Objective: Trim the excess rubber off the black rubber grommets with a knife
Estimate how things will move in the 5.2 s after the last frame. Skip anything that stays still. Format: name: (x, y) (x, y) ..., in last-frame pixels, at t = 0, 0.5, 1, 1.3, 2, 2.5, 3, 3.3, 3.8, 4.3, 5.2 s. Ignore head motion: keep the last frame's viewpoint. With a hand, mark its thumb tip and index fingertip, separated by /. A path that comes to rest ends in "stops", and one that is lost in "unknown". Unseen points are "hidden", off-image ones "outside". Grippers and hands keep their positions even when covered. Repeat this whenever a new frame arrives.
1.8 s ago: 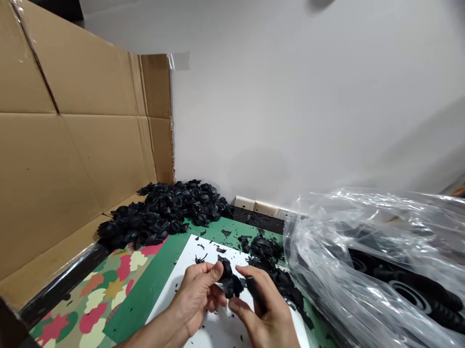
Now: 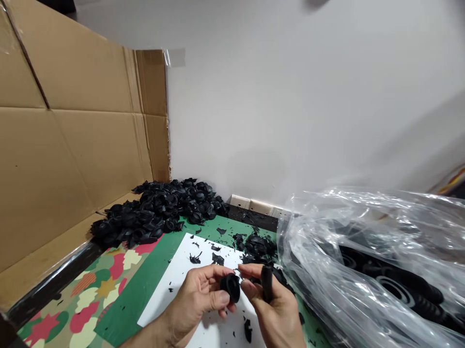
black-handled craft knife: (267, 285) (254, 291) (285, 280) (275, 283) (277, 286) (269, 283) (277, 274) (291, 276) (292, 276) (278, 280) (252, 289)
ribbed black rubber grommet: (230, 288) (232, 290) (222, 280) (221, 279) (225, 281) (227, 286) (228, 287) stops
left hand: (235, 295)/(237, 277) (234, 283)/(233, 282) (222, 275)/(226, 279) (220, 274)/(227, 269) (225, 279)/(229, 267) (229, 280)/(230, 275) (229, 282)/(229, 279) (228, 284)/(230, 278) (227, 280)/(228, 278) (230, 293)/(225, 278) (228, 297)/(226, 278)
right hand: (243, 279)/(241, 273) (252, 286)/(246, 294) (269, 267)/(273, 288) (261, 272)/(262, 289) (259, 275)/(258, 288) (252, 278)/(249, 284) (265, 270)/(253, 283) (277, 269)/(263, 287) (272, 269)/(266, 281) (260, 276)/(255, 289) (234, 286)/(233, 296)

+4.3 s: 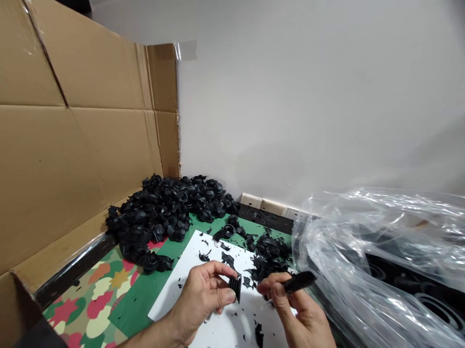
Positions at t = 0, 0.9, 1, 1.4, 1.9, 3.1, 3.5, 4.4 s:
black-handled craft knife: (293, 284) (263, 291) (263, 290) (261, 289) (305, 301) (295, 304) (288, 315) (291, 304)
ribbed black rubber grommet: (235, 288) (235, 289) (235, 288) (235, 293) (235, 295) (236, 302) (236, 305) (238, 308)
left hand: (241, 294)/(235, 277) (238, 297)/(236, 277) (237, 294)/(234, 277) (232, 293)/(234, 287) (235, 293)/(235, 290) (237, 303)/(239, 297) (239, 305)/(238, 299) (237, 308)/(237, 302)
right hand: (273, 279)/(267, 292) (244, 287)/(242, 296) (245, 288)/(242, 294) (244, 288)/(241, 298) (271, 290)/(266, 283) (261, 298)/(259, 296) (255, 305)/(254, 303) (260, 298)/(258, 298)

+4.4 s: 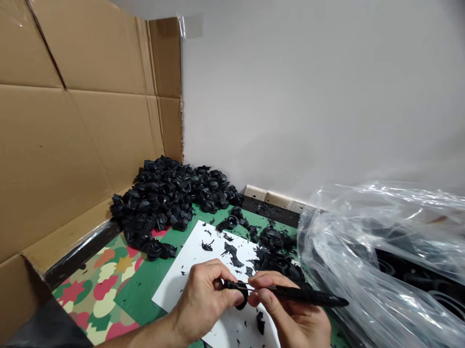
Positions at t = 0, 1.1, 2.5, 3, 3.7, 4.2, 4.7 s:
black-handled craft knife: (294, 294) (283, 301) (263, 275) (268, 273) (304, 276) (294, 288) (290, 289)
ribbed black rubber grommet: (239, 295) (234, 297) (239, 284) (241, 286) (236, 287) (238, 290) (238, 291)
left hand: (239, 295)/(239, 290) (242, 299)/(237, 296) (252, 303)/(249, 276) (248, 293)/(243, 271) (242, 285)/(233, 279) (241, 292)/(236, 282) (242, 293)/(236, 283)
right hand: (263, 287)/(260, 286) (252, 298)/(249, 296) (248, 278)/(251, 298) (253, 276)/(258, 296) (285, 277)/(269, 267) (268, 279)/(259, 276) (262, 279)/(255, 279)

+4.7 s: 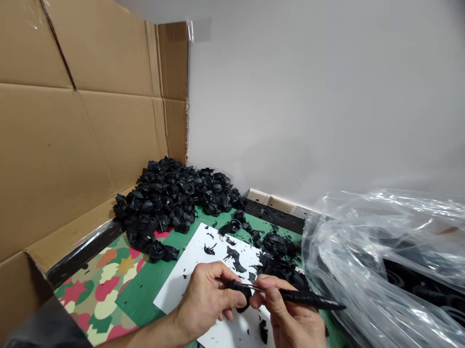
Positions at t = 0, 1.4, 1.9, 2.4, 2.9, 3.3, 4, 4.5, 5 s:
black-handled craft knife: (296, 297) (264, 277) (241, 255) (224, 239) (191, 210) (219, 208) (231, 241) (243, 252) (270, 227)
ribbed black rubber grommet: (241, 297) (242, 285) hidden hidden hidden hidden hidden hidden hidden
joined strip of untrimmed black grommets: (158, 256) (158, 256) (158, 256) (158, 256) (158, 256) (158, 256) (179, 276) (177, 276) (198, 288)
heap of untrimmed black rubber grommets: (169, 199) (169, 199) (169, 199) (169, 199) (171, 201) (186, 200) stops
small pile of black rubber trimmings: (280, 258) (280, 258) (280, 258) (280, 258) (280, 258) (280, 258) (280, 258) (280, 258) (279, 248)
left hand: (246, 299)/(240, 288) (252, 303)/(240, 278) (236, 264)/(239, 255) (123, 204)/(121, 193) (152, 210)/(145, 208) (188, 209)/(182, 212) (179, 288)/(177, 284) (174, 257)/(177, 258) (197, 271)/(198, 270)
right hand: (266, 285)/(259, 285) (249, 279)/(244, 290) unknown

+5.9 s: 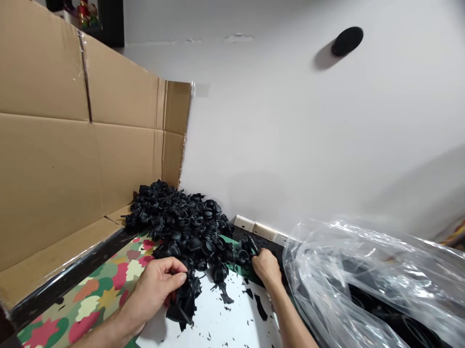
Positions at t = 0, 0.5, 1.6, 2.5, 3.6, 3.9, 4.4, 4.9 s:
black-handled craft knife: (255, 247) (246, 226) (276, 290) (264, 335) (281, 314) (256, 322) (248, 323) (249, 319)
joined strip of untrimmed black grommets: (184, 302) (195, 320) (213, 329) (204, 337) (215, 327) (197, 324) (199, 321) (198, 321)
small pile of black rubber trimmings: (248, 261) hidden (272, 271) stops
left hand: (192, 277)/(186, 281) (202, 292)/(197, 295) (178, 333)/(197, 347) outside/(196, 337) (200, 344)/(202, 309) (187, 334)/(188, 319) (192, 332)/(200, 309) (190, 328)/(201, 314)
right hand: (245, 252)/(249, 247) (231, 232)/(234, 227) (263, 289)/(258, 296) (237, 328)/(234, 325) (254, 301)/(253, 308) (230, 312)/(230, 312) (222, 320)/(224, 319) (221, 317)/(222, 312)

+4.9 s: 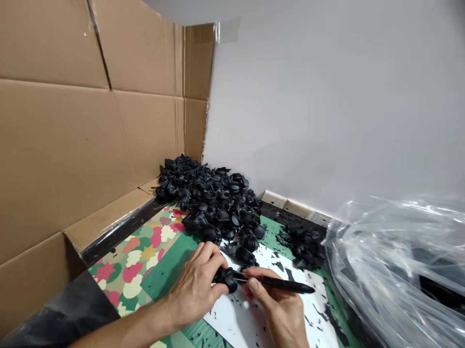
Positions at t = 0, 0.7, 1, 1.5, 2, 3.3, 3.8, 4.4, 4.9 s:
black-handled craft knife: (278, 283) (251, 280) (271, 255) (307, 263) (291, 267) (295, 258) (303, 288) (301, 282) (292, 293)
joined strip of untrimmed black grommets: (226, 278) (224, 271) (232, 270) (238, 269) (242, 272) (245, 275) (246, 291) (250, 291) (250, 293)
left hand: (218, 283)/(228, 273) (230, 280)/(229, 266) (225, 280)/(227, 264) (231, 277)/(233, 266) (241, 286)/(241, 276) (243, 294)/(241, 282) (250, 273)/(247, 276) (258, 291)/(245, 280) (245, 280)/(249, 280)
right hand: (249, 278)/(249, 273) (238, 272)/(234, 280) (253, 251)/(252, 255) (278, 257)/(277, 259) (266, 272)/(264, 268) (271, 253)/(271, 259) (275, 287)/(274, 294) (271, 276)/(270, 277) (266, 282)/(262, 287)

